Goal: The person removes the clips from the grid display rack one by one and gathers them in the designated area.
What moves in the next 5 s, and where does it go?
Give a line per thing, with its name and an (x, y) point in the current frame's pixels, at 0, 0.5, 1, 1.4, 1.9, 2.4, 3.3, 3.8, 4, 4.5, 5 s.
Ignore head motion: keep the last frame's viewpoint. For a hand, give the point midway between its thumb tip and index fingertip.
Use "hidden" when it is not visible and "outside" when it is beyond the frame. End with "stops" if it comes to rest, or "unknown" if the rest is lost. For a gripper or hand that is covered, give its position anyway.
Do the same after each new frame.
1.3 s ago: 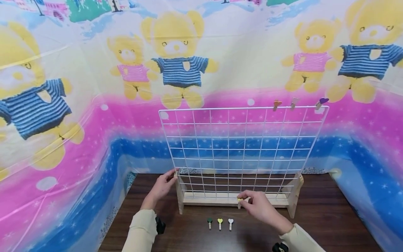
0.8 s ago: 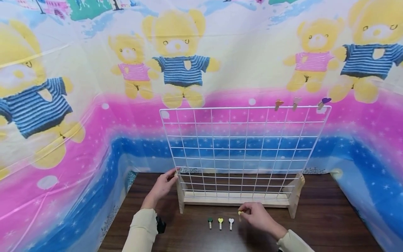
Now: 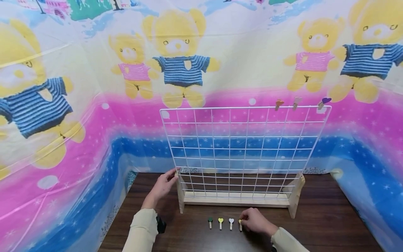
right hand: (235, 217) (234, 217) (234, 217) (235, 216) (240, 204) (244, 186) (259, 148) (270, 123) (273, 113) (269, 104) (268, 103)

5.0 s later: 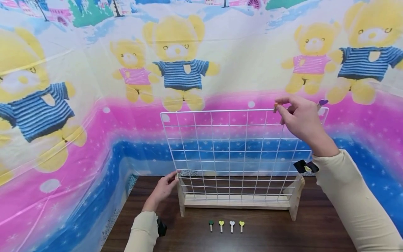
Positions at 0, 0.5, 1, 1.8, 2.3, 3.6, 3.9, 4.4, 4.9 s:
orange heart clip: (276, 107) (275, 107) (271, 126) (257, 174) (252, 195) (251, 225) stops
right hand: (266, 106) (266, 105) (264, 124) (250, 171) (244, 191) (243, 219) (243, 219) (243, 219) (248, 213)

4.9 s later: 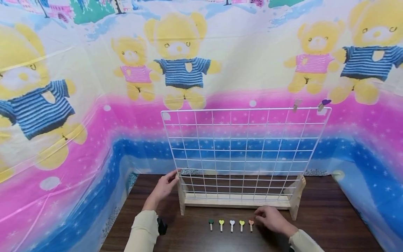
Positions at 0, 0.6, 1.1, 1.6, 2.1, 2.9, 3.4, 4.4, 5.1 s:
pink heart clip: (296, 105) (296, 105) (296, 105) (296, 105) (296, 105) (296, 105) (296, 106) (295, 106) (296, 114)
right hand: (249, 212) (257, 194) (260, 180) (266, 162) (274, 142) (285, 106) (286, 101) (286, 104) (288, 112)

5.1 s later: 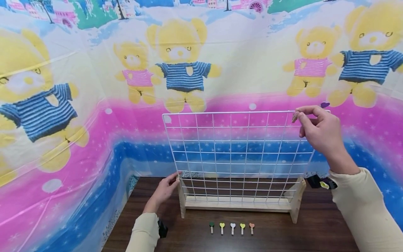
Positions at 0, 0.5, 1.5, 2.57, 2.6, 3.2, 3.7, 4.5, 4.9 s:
pink heart clip: (295, 117) (288, 142) (266, 196) (265, 220) (265, 220) (262, 225) stops
right hand: (287, 114) (279, 139) (257, 190) (257, 212) (256, 213) (255, 219) (255, 219) (260, 211) (265, 200)

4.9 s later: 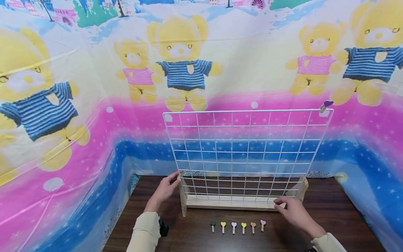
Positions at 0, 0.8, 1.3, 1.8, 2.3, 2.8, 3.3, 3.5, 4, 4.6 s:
purple heart clip: (326, 106) (326, 106) (326, 106) (326, 106) (326, 106) (325, 105) (324, 104) (324, 104) (324, 105) (314, 134)
right hand: (267, 200) (281, 172) (293, 152) (307, 130) (319, 110) (320, 102) (312, 104) (312, 105) (314, 104) (304, 133)

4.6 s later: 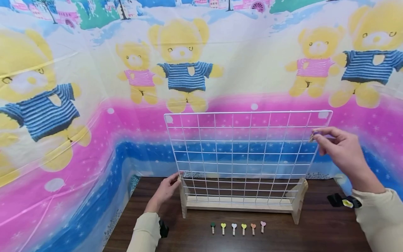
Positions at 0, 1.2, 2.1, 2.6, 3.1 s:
purple heart clip: (314, 135) (281, 196) (276, 221) (274, 224) (272, 224)
right hand: (304, 134) (271, 192) (266, 213) (264, 216) (263, 217)

